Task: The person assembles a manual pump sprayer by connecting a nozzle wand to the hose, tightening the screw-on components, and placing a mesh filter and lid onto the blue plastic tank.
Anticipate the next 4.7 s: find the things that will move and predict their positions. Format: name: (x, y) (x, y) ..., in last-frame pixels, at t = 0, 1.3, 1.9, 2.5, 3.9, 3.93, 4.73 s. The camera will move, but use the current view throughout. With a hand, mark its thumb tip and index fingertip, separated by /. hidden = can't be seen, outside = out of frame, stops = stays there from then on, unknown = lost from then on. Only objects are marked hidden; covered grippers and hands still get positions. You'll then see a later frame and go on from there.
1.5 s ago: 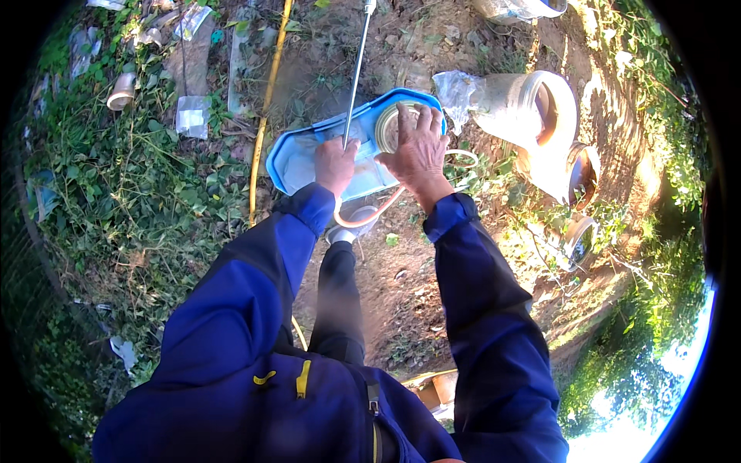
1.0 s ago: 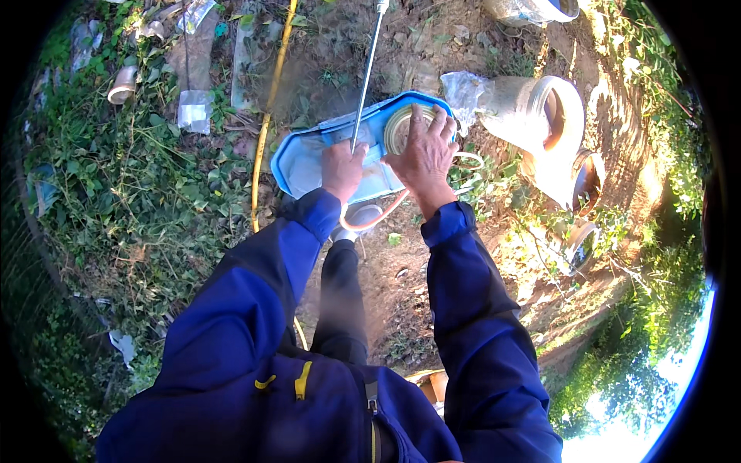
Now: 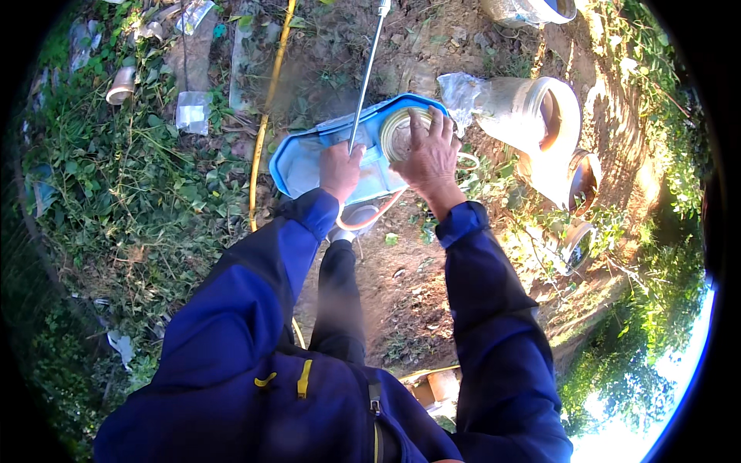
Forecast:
blue plastic sprayer tank: (359, 152) (358, 153) (358, 153) (365, 149) (378, 142) (377, 143) (364, 147)
metal spray wand with hose: (367, 81) (367, 79) (364, 80) (359, 88) (343, 78) (343, 77) (355, 87)
yellow round tank lid: (408, 135) (408, 136) (416, 137) (428, 207) (435, 192) stops
left hand: (363, 147)/(358, 154) (365, 147)/(358, 154) (363, 146)/(358, 151) (357, 145)/(352, 149) (342, 137)/(341, 146) (342, 137)/(341, 146) (355, 144)/(351, 150)
right hand: (398, 164)/(413, 110) (409, 171)/(388, 130) (431, 173)/(405, 138) (418, 211)/(450, 191) (462, 233)/(450, 231) (459, 234)/(448, 233) (411, 172)/(411, 169)

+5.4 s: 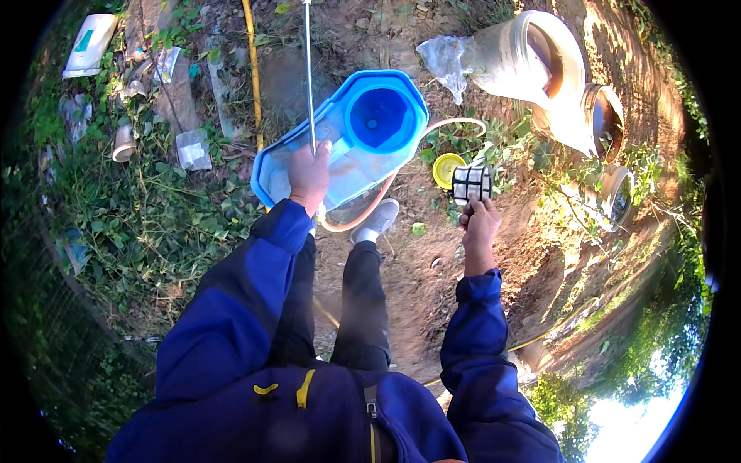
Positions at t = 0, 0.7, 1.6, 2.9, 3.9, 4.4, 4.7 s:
blue plastic sprayer tank: (342, 141) (349, 152) (339, 141) (357, 133) stops
metal spray wand with hose: (309, 87) (310, 103) (290, 88) stops
mesh filter basket: (471, 185) (456, 198) (489, 164) (453, 173) (445, 175) (448, 169) (453, 167)
left hand: (326, 143)/(328, 154) (329, 164)/(329, 174) (314, 144)/(317, 150) (310, 141)/(312, 152) (298, 141)/(304, 151) stops
right hand: (472, 193)/(472, 199) (448, 208)/(446, 210) (465, 195)/(467, 186) (450, 190)/(449, 186) (445, 197)/(451, 183) (454, 188)/(455, 185) (459, 191)/(462, 186)

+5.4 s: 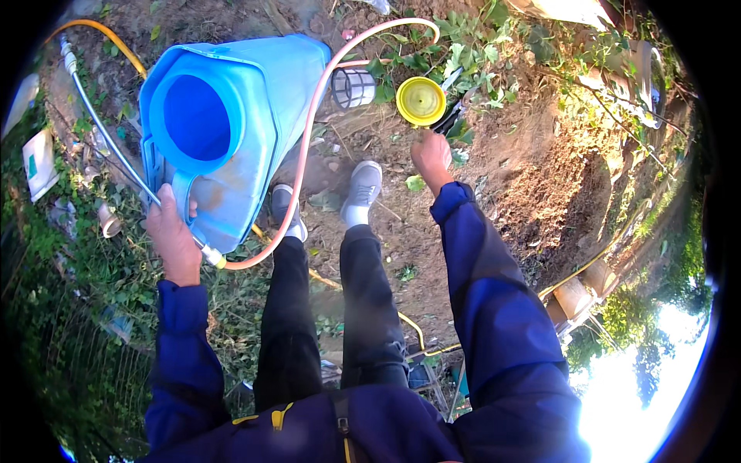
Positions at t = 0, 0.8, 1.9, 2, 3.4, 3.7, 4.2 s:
blue plastic sprayer tank: (229, 130) (227, 132) (228, 130) (228, 129) (235, 138) (208, 211) (192, 407)
metal spray wand with hose: (113, 148) (113, 141) (113, 152) (113, 151) (130, 126) (90, 185) (74, 394)
mesh filter basket: (352, 87) (352, 87) (339, 157) (341, 156) (451, 112) stops
left hand: (164, 186)/(181, 187) (161, 176)/(178, 182) (150, 187)/(169, 195) (150, 186)/(169, 195) (173, 167)/(191, 186) (135, 224)/(157, 236) (155, 414)/(170, 404)
right hand: (420, 144)/(423, 139) (362, 160)/(375, 167) (334, 164)/(356, 144) (336, 166)/(357, 144) (395, 293)/(399, 286) (385, 381)/(388, 375) (329, 404)/(330, 400)

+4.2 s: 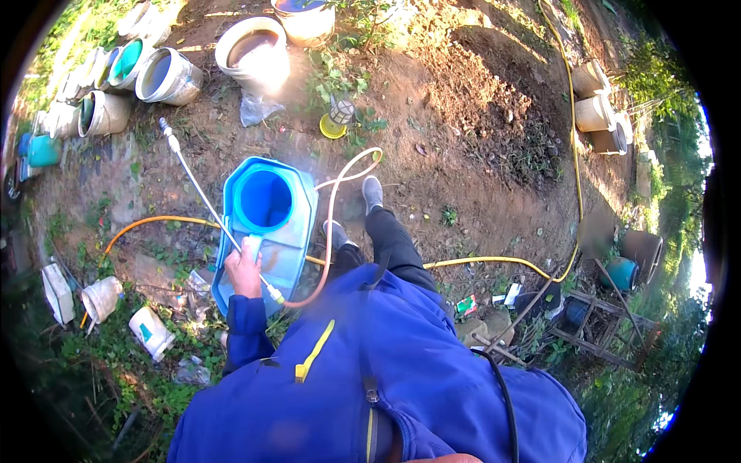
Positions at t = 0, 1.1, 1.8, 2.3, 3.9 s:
blue plastic sprayer tank: (264, 234) (467, 194) (499, 169) (509, 161) (581, 188)
metal spray wand with hose: (208, 203) (448, 147) (482, 128) (497, 131) (586, 183)
left hand: (244, 240)/(256, 249) (454, 180)/(451, 192) (492, 161)/(490, 171) (503, 149)/(501, 156) (584, 184)/(582, 188)
right hand: (462, 338)/(462, 337) (517, 294)/(518, 291) (530, 349)/(529, 349) (511, 327)/(508, 327) (586, 288)/(583, 288)

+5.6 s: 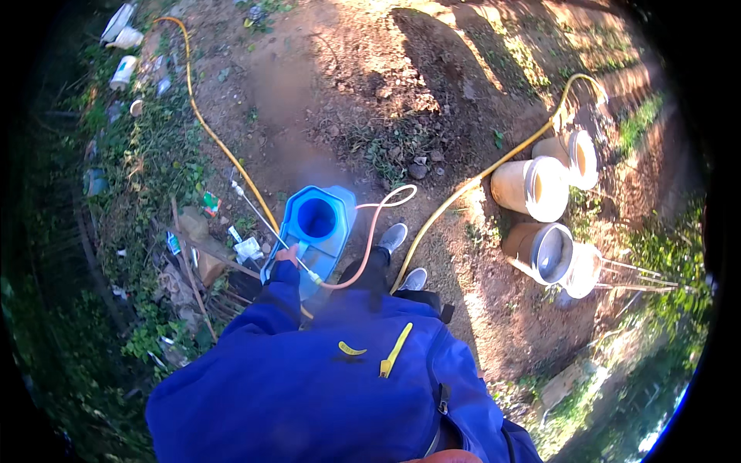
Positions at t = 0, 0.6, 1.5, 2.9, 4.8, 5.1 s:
blue plastic sprayer tank: (313, 234) (289, 299) (235, 263) (197, 77) (217, 67) (217, 67)
metal spray wand with hose: (266, 222) (247, 322) (193, 274) (174, 55) (195, 79) (194, 76)
left hand: (296, 243)/(298, 256) (265, 317)/(270, 320) (217, 271)/(224, 278) (180, 68)/(182, 78) (205, 95)/(204, 100) (203, 94)/(202, 99)
right hand: (461, 373)/(463, 370) (515, 306)/(516, 300) (439, 237)/(439, 234) (287, 164)/(296, 167) (276, 152)/(284, 157) (274, 149)/(282, 154)

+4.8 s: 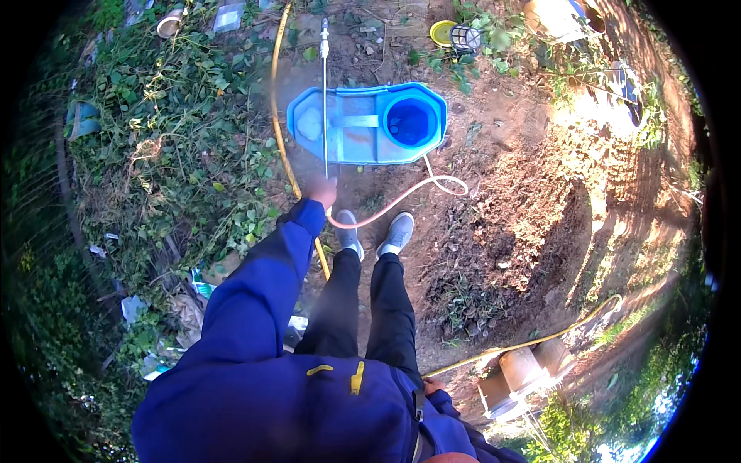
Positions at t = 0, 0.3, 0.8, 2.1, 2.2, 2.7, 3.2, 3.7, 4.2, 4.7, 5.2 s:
metal spray wand with hose: (324, 122) (326, 119) (323, 125) (340, 148) stops
long yellow garden hose: (498, 352) (498, 352) (498, 352) (498, 352) (498, 352) (498, 352) (498, 352) (498, 352) (450, 369) (454, 386) (457, 435)
left hand: (334, 176)/(328, 185) (333, 179)/(327, 183) (335, 170)/(328, 172) (327, 195)/(323, 191) (322, 217)/(319, 213) (348, 304)/(344, 294) (429, 348)/(426, 345) (432, 394)/(431, 389) (411, 380)/(406, 378) (440, 373)/(435, 371) (475, 405)/(471, 405)
right hand: (421, 381)/(422, 379) (421, 379)/(422, 376) (420, 376)/(419, 373) (305, 390)/(306, 386) (307, 387)/(308, 383) (359, 405)/(363, 403) (358, 422)/(358, 419) (401, 393)/(399, 394) (451, 363)/(451, 362) (437, 377)/(441, 377) (392, 435)/(394, 434)

